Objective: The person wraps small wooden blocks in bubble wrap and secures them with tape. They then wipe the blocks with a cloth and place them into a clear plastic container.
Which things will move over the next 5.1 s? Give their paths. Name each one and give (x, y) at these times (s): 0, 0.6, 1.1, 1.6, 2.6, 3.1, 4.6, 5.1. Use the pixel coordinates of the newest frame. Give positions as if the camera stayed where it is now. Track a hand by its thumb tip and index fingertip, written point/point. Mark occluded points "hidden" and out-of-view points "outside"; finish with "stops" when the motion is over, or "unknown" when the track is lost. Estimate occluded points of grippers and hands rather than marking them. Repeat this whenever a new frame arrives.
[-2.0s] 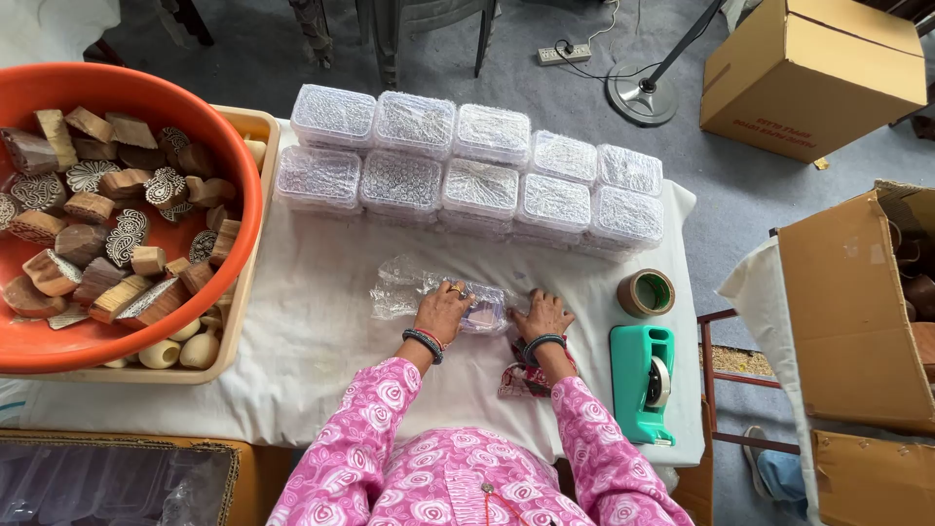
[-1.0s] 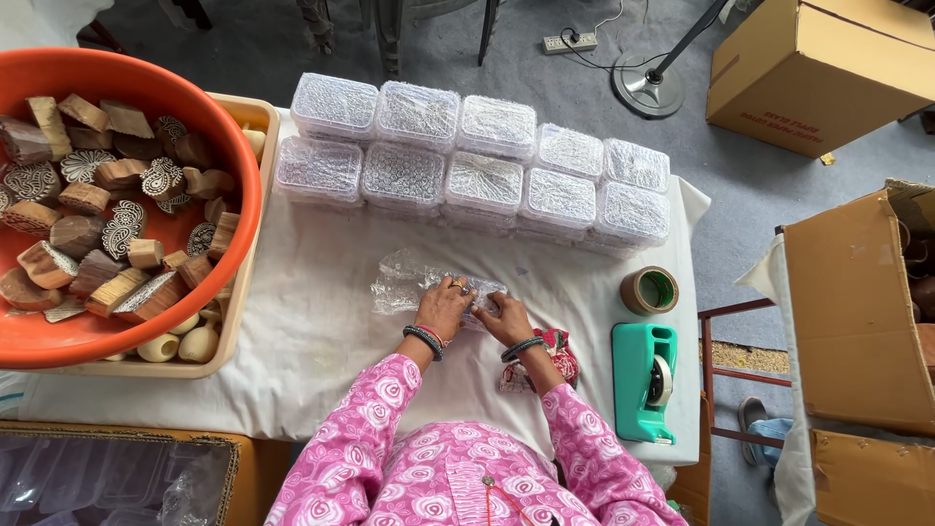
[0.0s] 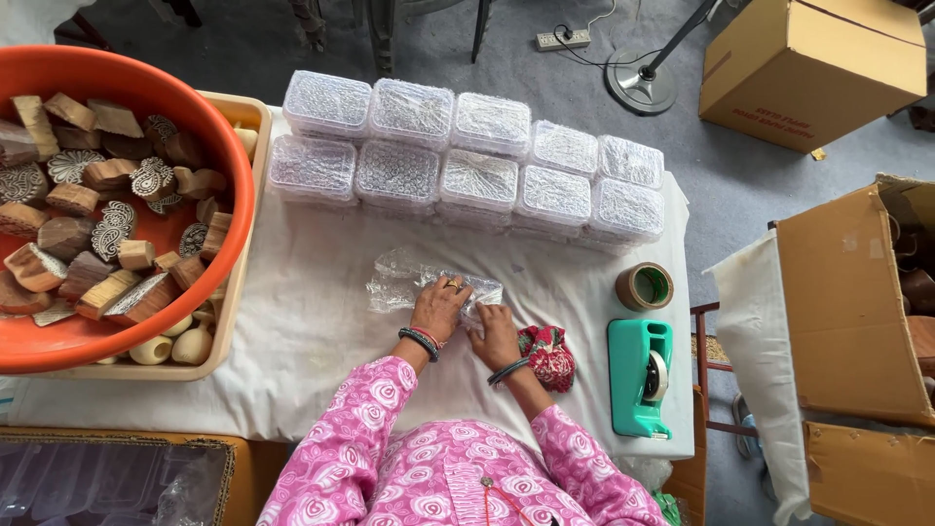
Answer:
left hand: (456, 317)/(470, 286) (456, 316)/(469, 281) (454, 306)/(473, 289) (456, 307)/(473, 290) (467, 299)/(462, 297) (463, 301)/(459, 296) (461, 313)/(461, 288) (458, 332)/(460, 289)
right hand: (470, 331)/(478, 301) (464, 323)/(473, 294) (507, 314)/(507, 302) (475, 316)/(484, 314) (468, 324)/(465, 310) (474, 298)/(476, 292) (471, 331)/(474, 313) (474, 326)/(477, 321)

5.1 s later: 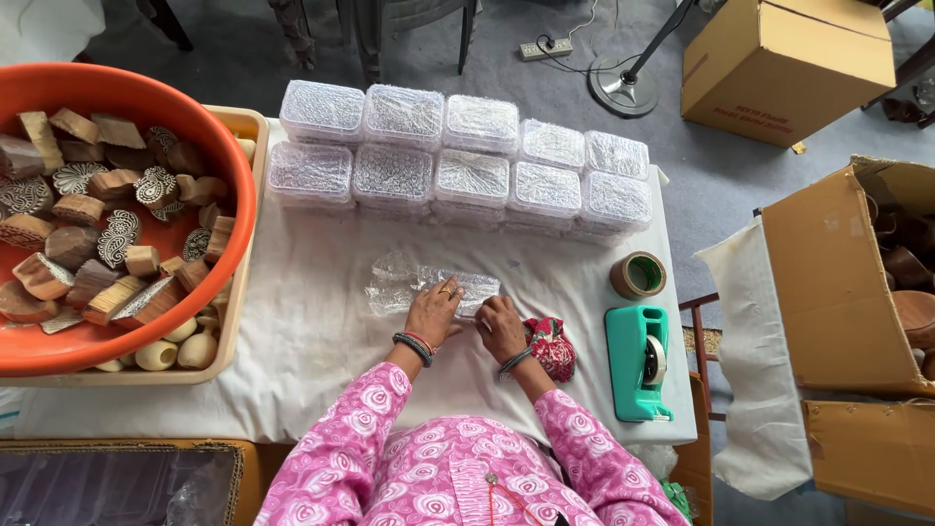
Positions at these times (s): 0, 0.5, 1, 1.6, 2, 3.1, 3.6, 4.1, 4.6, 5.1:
left hand: (460, 330)/(460, 287) (463, 314)/(462, 293) (462, 309)/(464, 288) (461, 312)/(460, 293) (460, 314)/(458, 293) (451, 311)/(449, 292) (455, 313)/(453, 295) stops
right hand: (476, 323)/(478, 318) (498, 305)/(501, 302) (557, 367)/(561, 364) (657, 393)/(653, 394) (657, 396)/(657, 398) (654, 429)/(658, 429) (596, 386)/(601, 383) (462, 327)/(469, 324) (469, 319)/(474, 317) (473, 308)/(479, 298)

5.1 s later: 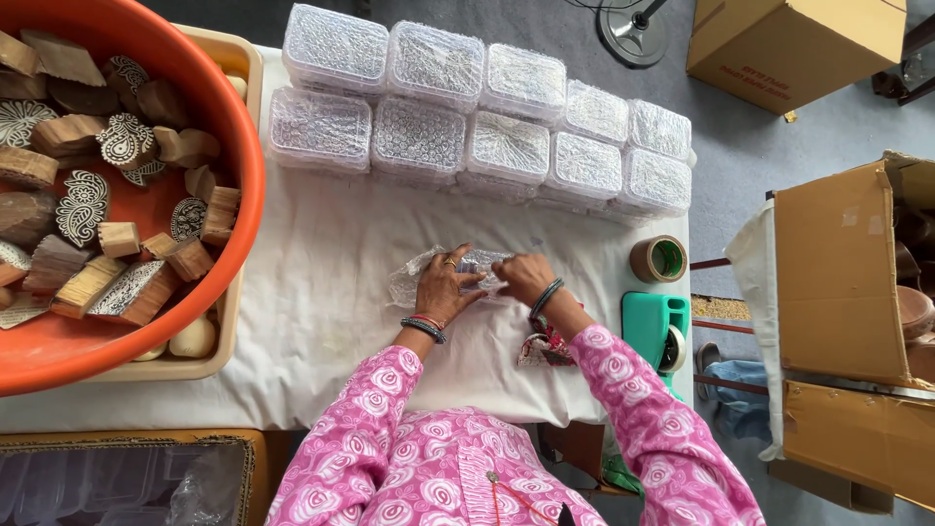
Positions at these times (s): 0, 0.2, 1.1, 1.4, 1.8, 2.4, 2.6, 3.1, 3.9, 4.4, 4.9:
right hand: (498, 285)/(505, 274) (511, 261)/(530, 251) (675, 376)/(671, 377) (665, 373)/(661, 374) (690, 397)/(685, 402) (660, 416)/(664, 418) (669, 422)/(667, 432) (521, 281)/(521, 287) (510, 259)/(502, 261) (500, 255)/(503, 263) (489, 259)/(500, 260)

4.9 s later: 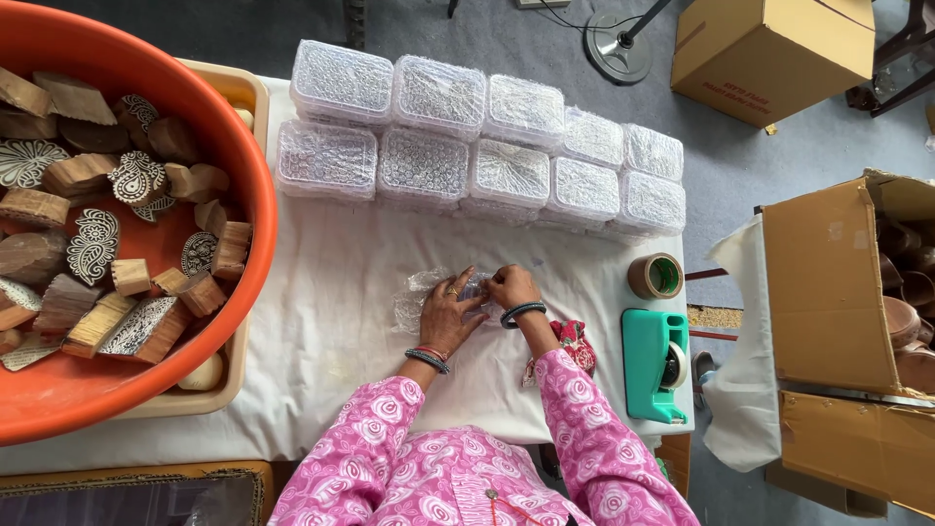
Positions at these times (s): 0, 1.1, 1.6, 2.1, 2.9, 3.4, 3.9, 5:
left hand: (485, 319)/(487, 298) (486, 319)/(482, 302) (405, 303)/(392, 283) (451, 303)/(449, 258) (410, 286)/(373, 260) (395, 279)/(404, 273) (442, 307)/(401, 256) (400, 276)/(415, 273)
right hand: (484, 282)/(495, 283) (511, 290)/(523, 293) (505, 318)/(513, 298) (489, 308)/(489, 273) (489, 308)/(476, 282) (479, 306)/(476, 283) (471, 322)/(479, 286) (468, 319)/(477, 285)

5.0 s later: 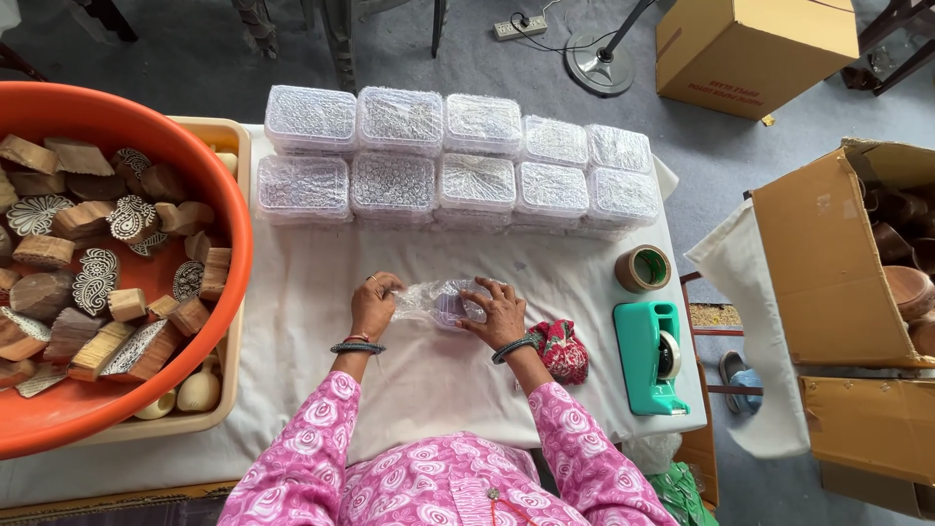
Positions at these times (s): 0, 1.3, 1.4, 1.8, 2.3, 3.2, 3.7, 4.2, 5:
sheet of bubble wrap: (443, 302) (449, 300) (451, 301) (464, 299) stops
left hand: (388, 293)/(401, 288) (413, 293)/(393, 259) (413, 290)/(408, 268) (450, 290)/(454, 281) (453, 300)/(451, 282) (473, 336)/(461, 292) (465, 344)/(463, 296) (472, 353)/(473, 303) (471, 351)/(477, 303)
right hand: (455, 328)/(462, 295) (455, 327)/(460, 293) (454, 327)/(460, 293) (455, 326)/(463, 294) (470, 324)/(473, 289) (480, 303)/(479, 287) (475, 309)/(479, 294) (495, 314)/(496, 289) (481, 288)/(490, 282)

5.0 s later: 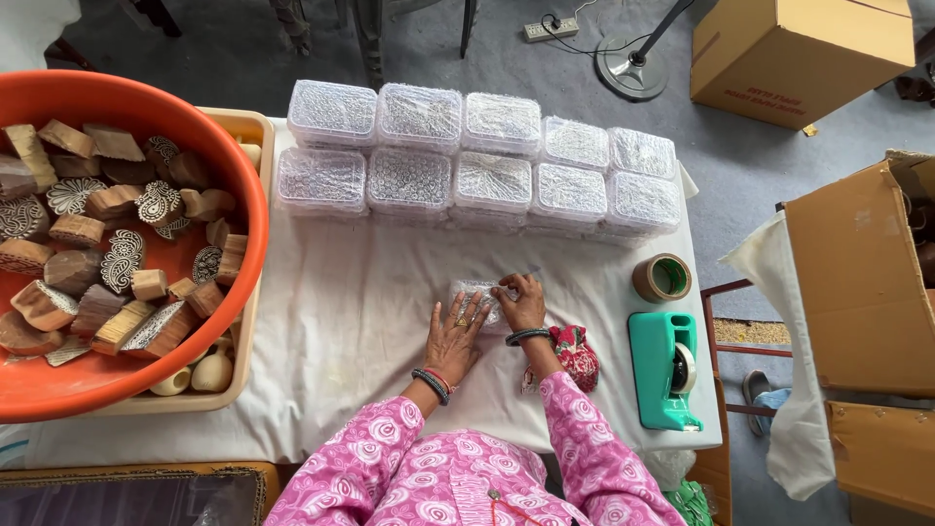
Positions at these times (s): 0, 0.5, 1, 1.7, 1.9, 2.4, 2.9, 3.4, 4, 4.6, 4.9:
left hand: (480, 350)/(488, 303) (477, 352)/(485, 306) (486, 324)/(483, 291) (483, 318)/(480, 290) (478, 315)/(475, 285) (479, 320)/(472, 290) (480, 319)/(475, 291) (480, 315)/(475, 286) (480, 318)/(475, 288) (486, 323)/(482, 293) (485, 325)/(482, 295)
right hand: (493, 288)/(502, 283) (482, 318)/(490, 290) (486, 322)/(491, 291) (523, 339)/(532, 309) (589, 382)/(585, 373) (689, 390)/(688, 388) (686, 404)/(686, 406) (677, 438)/(672, 440) (691, 453)/(692, 457) (488, 309)/(496, 310) (490, 316)/(498, 314)

